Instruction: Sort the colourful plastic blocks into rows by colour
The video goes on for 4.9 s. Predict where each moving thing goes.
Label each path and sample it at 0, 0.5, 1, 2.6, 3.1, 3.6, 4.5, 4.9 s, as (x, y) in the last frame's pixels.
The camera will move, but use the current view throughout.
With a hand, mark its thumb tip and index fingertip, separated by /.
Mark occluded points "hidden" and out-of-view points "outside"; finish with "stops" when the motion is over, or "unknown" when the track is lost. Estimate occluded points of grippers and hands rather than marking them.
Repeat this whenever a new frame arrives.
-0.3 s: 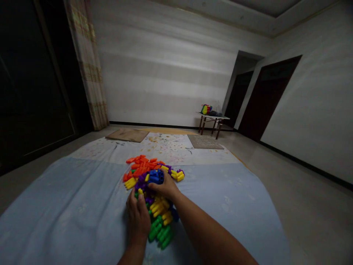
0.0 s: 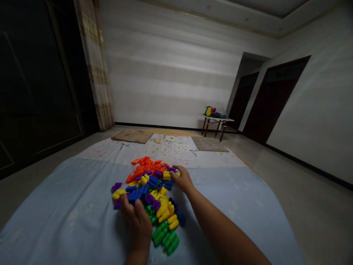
pile of colourful plastic blocks: (152, 197) (145, 197) (146, 198) (147, 190) (138, 198) stops
left hand: (138, 202)/(125, 193) (133, 202)/(122, 194) (130, 202)/(119, 193) (148, 162)/(145, 159) (137, 180)/(139, 181) (173, 166)/(167, 161) unknown
right hand: (171, 172)/(172, 167) (152, 178)/(154, 176) (169, 200)/(173, 189) unknown

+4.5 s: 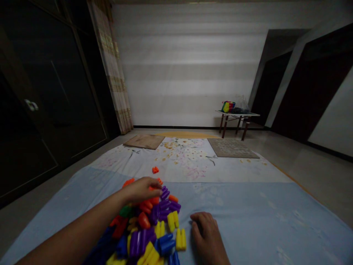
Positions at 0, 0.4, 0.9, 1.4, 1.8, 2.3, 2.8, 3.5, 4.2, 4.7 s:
pile of colourful plastic blocks: (147, 218) (147, 219) (140, 230) (130, 261) outside (138, 249) (139, 251) (128, 257) (141, 234) (128, 258)

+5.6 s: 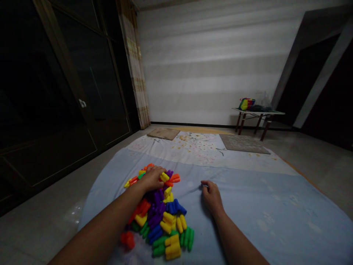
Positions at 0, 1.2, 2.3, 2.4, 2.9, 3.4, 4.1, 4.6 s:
pile of colourful plastic blocks: (156, 210) (152, 207) (148, 203) (148, 201) (149, 200) (151, 198) (156, 193) (148, 198)
left hand: (164, 184)/(168, 176) (112, 185)/(119, 178) (119, 185)/(126, 181) (119, 185)/(126, 180) (120, 185)/(126, 180) (119, 185)/(126, 180) (138, 183)/(140, 178) (180, 193)/(180, 183)
right hand: (206, 188)/(201, 183) outside/(178, 215) (139, 248)/(133, 222) outside/(128, 245) (156, 203)/(150, 194) (126, 263)/(132, 237) (198, 205)/(196, 195) (204, 203)/(201, 196)

